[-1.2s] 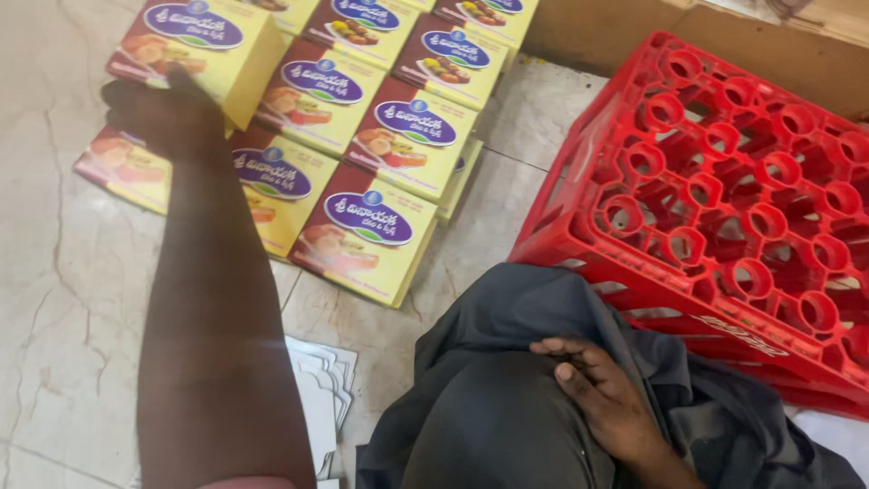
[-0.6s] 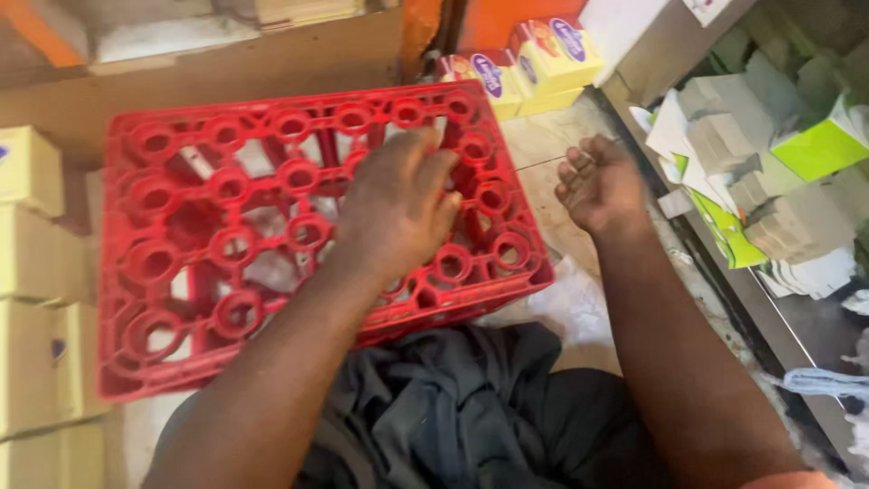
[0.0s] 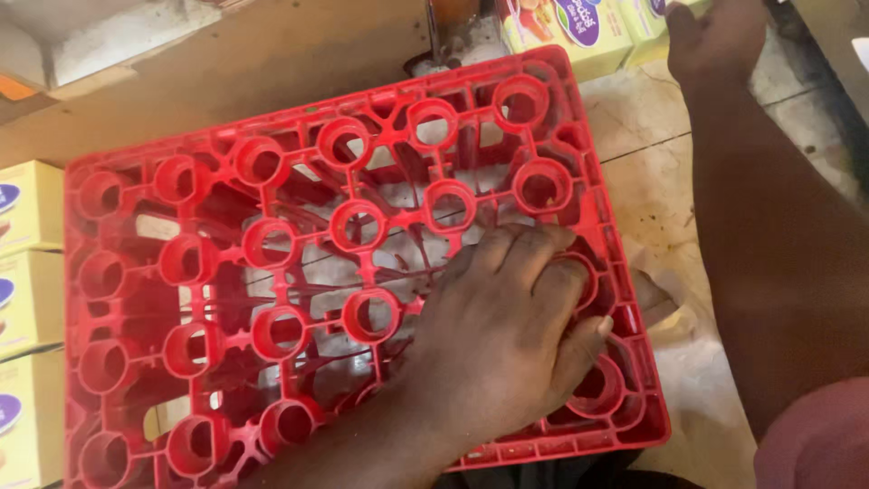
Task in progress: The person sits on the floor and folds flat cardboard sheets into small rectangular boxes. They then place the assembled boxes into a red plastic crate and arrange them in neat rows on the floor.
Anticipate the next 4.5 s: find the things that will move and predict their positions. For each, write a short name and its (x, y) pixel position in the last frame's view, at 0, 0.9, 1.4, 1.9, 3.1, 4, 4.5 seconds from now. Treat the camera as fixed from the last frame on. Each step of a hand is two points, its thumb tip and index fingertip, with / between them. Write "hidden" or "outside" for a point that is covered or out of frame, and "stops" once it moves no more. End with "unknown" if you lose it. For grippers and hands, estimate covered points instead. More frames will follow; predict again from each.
yellow and maroon sweet box: (659, 22) outside outside hidden hidden outside outside
yellow and maroon sweet box: (568, 27) (568, 27) (568, 27) (568, 27) (695, 182) outside outside
left hand: (598, 331)/(573, 280) outside outside outside (324, 431)/(275, 393) outside outside
right hand: (667, 25)/(701, 7) outside outside/(281, 468) (644, 205)/(638, 186) (721, 248)/(766, 200) outside outside

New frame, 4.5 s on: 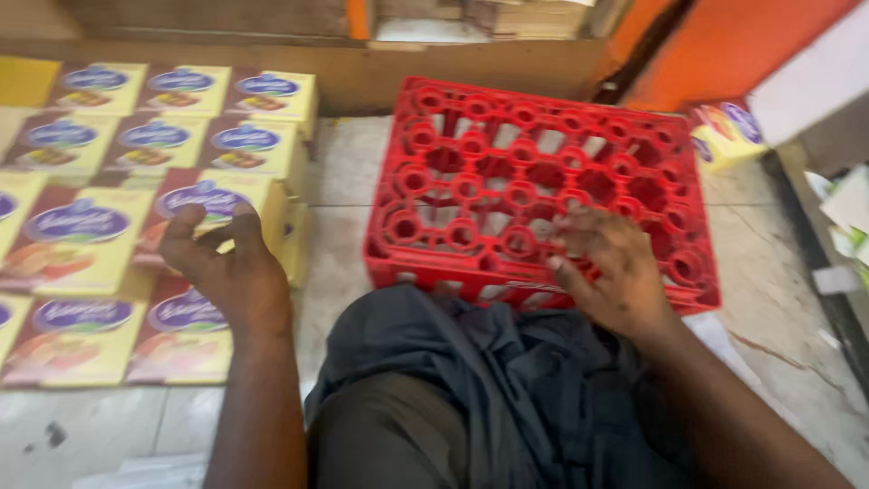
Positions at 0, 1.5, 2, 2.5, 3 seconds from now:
yellow and maroon sweet box: (726, 133) (768, 163) (217, 216) outside outside
left hand: (245, 210)/(201, 212) (642, 225)/(629, 187) (166, 290)/(96, 279) outside outside
right hand: (555, 264)/(561, 241) (748, 225)/(793, 212) (436, 293)/(445, 243) (458, 267)/(465, 231) (460, 279)/(467, 236)

